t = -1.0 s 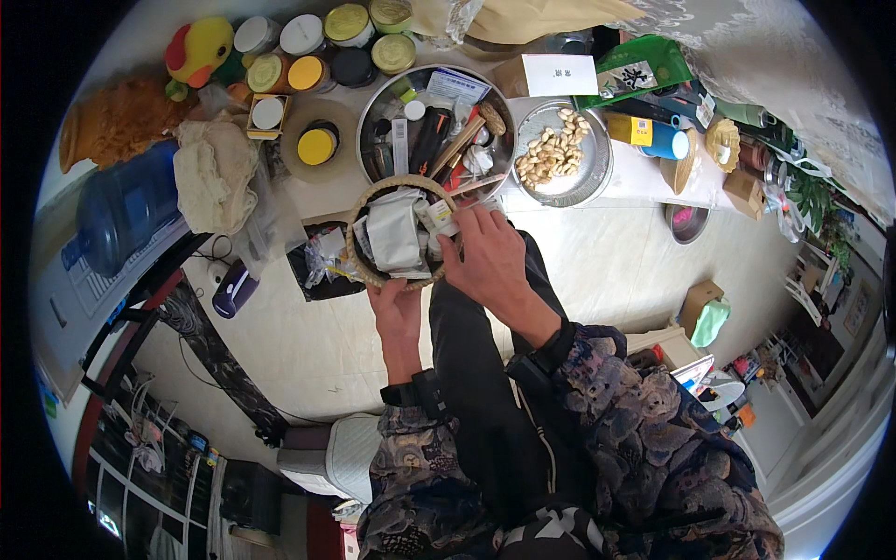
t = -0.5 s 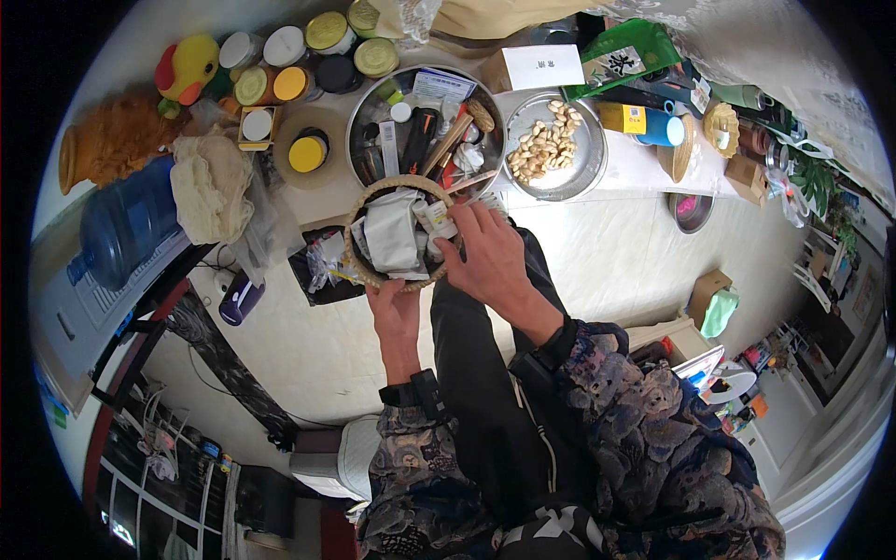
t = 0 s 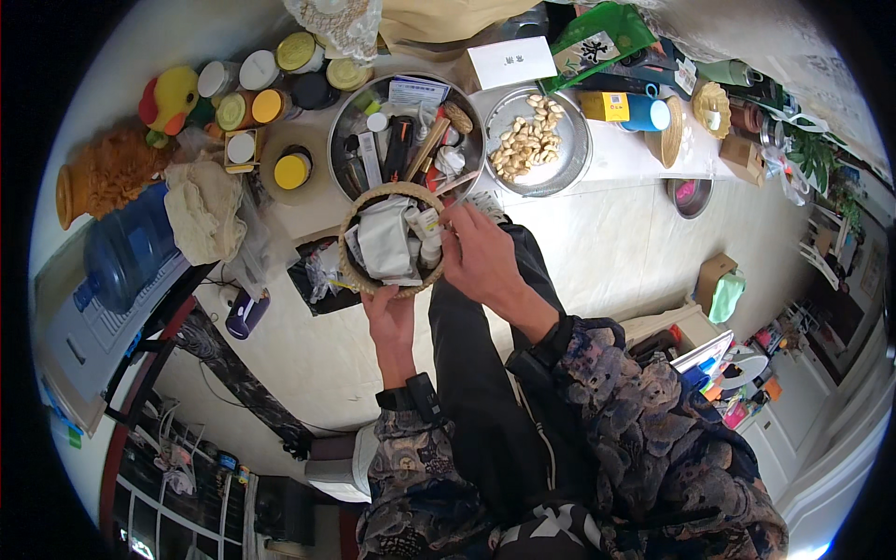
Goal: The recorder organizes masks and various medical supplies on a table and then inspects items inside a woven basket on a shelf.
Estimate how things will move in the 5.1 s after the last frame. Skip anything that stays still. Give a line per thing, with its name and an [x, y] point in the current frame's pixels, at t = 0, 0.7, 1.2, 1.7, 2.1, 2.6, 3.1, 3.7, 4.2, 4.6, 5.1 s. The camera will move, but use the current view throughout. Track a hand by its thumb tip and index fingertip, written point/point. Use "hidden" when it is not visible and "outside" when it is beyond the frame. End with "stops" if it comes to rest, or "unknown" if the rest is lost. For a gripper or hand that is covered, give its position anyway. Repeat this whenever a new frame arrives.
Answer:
round woven basket of medical supplies: [395, 239] [424, 233] [462, 251] [534, 265] [569, 228] [579, 190] [587, 211] [600, 192] [625, 144] [642, 135] hidden
woven basket lid with dark knob: [669, 133] [669, 133] [669, 133] [669, 133] [669, 133] [669, 133] [671, 127] [716, 171] [737, 173] [759, 155] [724, 136]
small white medicine bottle: [427, 224] [455, 223] [488, 245] [559, 259] [591, 224] [601, 196] [608, 218] [617, 189] [642, 147] hidden hidden
left hand: [394, 288]/[369, 252] [412, 280]/[401, 242] [443, 295]/[434, 260] [513, 304]/[513, 273] [545, 262]/[548, 246] [562, 226]/[557, 199] [581, 243]/[566, 210] [595, 222]/[589, 203] [617, 164]/[614, 158] [631, 148]/[622, 139] [663, 150]/[631, 124]
right hand: [448, 234]/[447, 220] [516, 238]/[511, 230] [565, 289]/[556, 291] [596, 329]/[592, 314] [621, 305]/[616, 291] [634, 208]/[622, 198] [632, 164]/[624, 158] [687, 207]/[667, 190] [696, 205]/[699, 191] [691, 180]/[714, 162] [656, 176]/[673, 155]

